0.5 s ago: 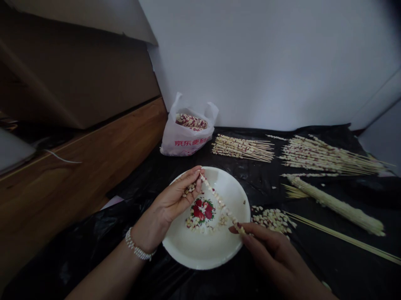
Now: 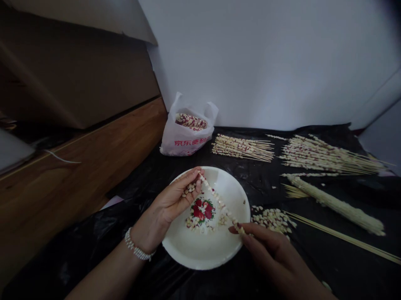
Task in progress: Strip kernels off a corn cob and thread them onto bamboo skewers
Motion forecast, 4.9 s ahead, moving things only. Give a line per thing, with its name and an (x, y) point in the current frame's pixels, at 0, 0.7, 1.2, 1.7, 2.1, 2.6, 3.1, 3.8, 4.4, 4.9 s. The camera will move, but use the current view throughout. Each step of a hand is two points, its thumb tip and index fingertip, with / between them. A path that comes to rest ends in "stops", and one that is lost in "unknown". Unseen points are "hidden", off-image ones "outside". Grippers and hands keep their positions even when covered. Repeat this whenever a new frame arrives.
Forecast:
left hand: (197, 177)/(198, 169) (202, 191)/(205, 175) (198, 178)/(201, 174) (199, 189)/(202, 172) (195, 178)/(199, 170) (196, 180)/(199, 170) (196, 185)/(199, 170) (197, 195)/(198, 171) (199, 181)/(200, 171) (202, 194)/(204, 173)
right hand: (242, 235)/(225, 230) (243, 233)/(228, 237) (243, 233)/(226, 233) (242, 233)/(225, 230) (241, 236)/(225, 236) (240, 236)/(226, 237) (241, 236)/(225, 234) (240, 237)/(228, 241) (241, 237)/(225, 237) (239, 235)/(225, 238)

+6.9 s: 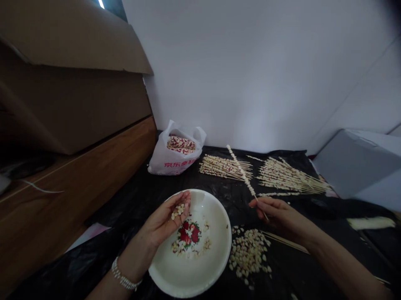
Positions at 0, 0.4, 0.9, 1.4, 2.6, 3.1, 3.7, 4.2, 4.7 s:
skewer threaded with corn kernels: (246, 178) (232, 165) (228, 166) hidden hidden hidden hidden hidden hidden
black smartphone: hidden hidden hidden hidden outside (391, 235) (367, 204) (290, 213) (300, 228)
left hand: (187, 197)/(186, 193) (186, 197)/(185, 192) (184, 198)/(185, 193) (188, 204)/(192, 192) (210, 227)/(214, 222) (204, 218)/(207, 209) (287, 242)/(298, 243) (269, 197)/(300, 203) (273, 202)/(310, 212)
right hand: (254, 200)/(248, 207) (245, 183)/(245, 178) (243, 179)/(244, 173) (339, 225)/(330, 220) outside unknown

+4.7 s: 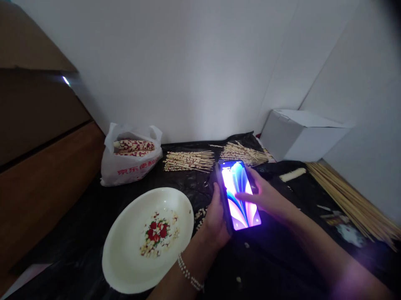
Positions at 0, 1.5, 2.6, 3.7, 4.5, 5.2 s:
black smartphone: (239, 196) (233, 195) (234, 193) (300, 195) (262, 196) (259, 198)
left hand: (219, 182)/(246, 182) (215, 183)/(239, 181) (217, 185)/(237, 182) (228, 198)/(232, 188) (244, 185)/(270, 185) (240, 187)/(265, 189)
right hand: (236, 193)/(240, 166) (240, 194)/(235, 176) (231, 218)/(245, 183) (292, 208)/(323, 189) (270, 207)/(286, 186) (271, 206)/(269, 188)

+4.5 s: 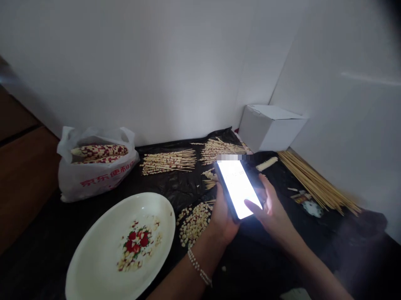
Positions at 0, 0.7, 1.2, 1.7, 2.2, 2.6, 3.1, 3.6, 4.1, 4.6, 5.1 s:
black smartphone: (238, 188) (236, 191) (234, 192) (233, 193) (232, 195) stops
left hand: (221, 180)/(244, 177) (217, 183)/(241, 181) (218, 184)/(239, 181) (218, 185)/(238, 184) (217, 185)/(236, 185) (216, 186)/(233, 183) stops
right hand: (245, 198)/(259, 175) (245, 196)/(245, 180) (251, 191)/(241, 182) (249, 192)/(239, 183) (249, 191)/(239, 184) (248, 190)/(237, 186) (247, 190)/(237, 186) (247, 191)/(237, 187) (247, 191)/(237, 187) (248, 180)/(239, 175) (231, 180)/(228, 176)

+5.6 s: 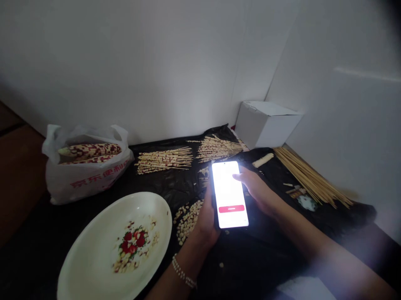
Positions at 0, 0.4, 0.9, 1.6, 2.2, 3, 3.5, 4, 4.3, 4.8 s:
black smartphone: (229, 195) (230, 195) (229, 195) (226, 193) (229, 186) (225, 187) (226, 187) (255, 176) (268, 176) (274, 181)
left hand: (214, 186)/(229, 184) (215, 186)/(230, 184) (214, 185)/(230, 184) (209, 184)/(226, 181) (214, 181)/(232, 177) (207, 181)/(226, 174) (210, 181)/(226, 175) (220, 194)/(224, 188) (221, 195)/(225, 189) (223, 197)/(225, 190)
right hand: (233, 175)/(227, 174) (228, 178)/(226, 174) (231, 176)/(226, 175) (235, 186)/(228, 181) (225, 211)/(240, 178) (223, 208)/(246, 175) (228, 204)/(248, 175) (256, 190)/(267, 169) (265, 188)/(285, 169) (272, 191)/(286, 174)

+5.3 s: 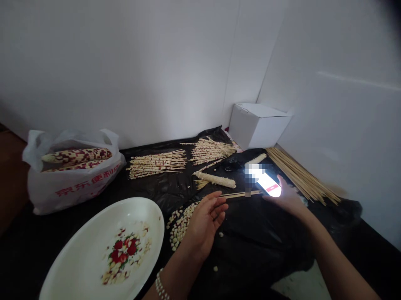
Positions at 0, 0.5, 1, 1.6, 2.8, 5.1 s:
black smartphone: (266, 182) (255, 179) (264, 186) stops
bare bamboo skewer: hidden hidden (228, 198) (154, 194) (150, 210) (161, 206)
left hand: (217, 200)/(219, 193) (160, 213)/(162, 216) (143, 239)/(152, 231) (137, 245)/(144, 249) (118, 242)/(122, 242) (97, 215)/(96, 211)
right hand: (263, 194)/(278, 175) (245, 184)/(241, 174) (210, 203)/(208, 194) (128, 196)/(124, 194) (128, 216)/(120, 215) (123, 225)/(116, 225)

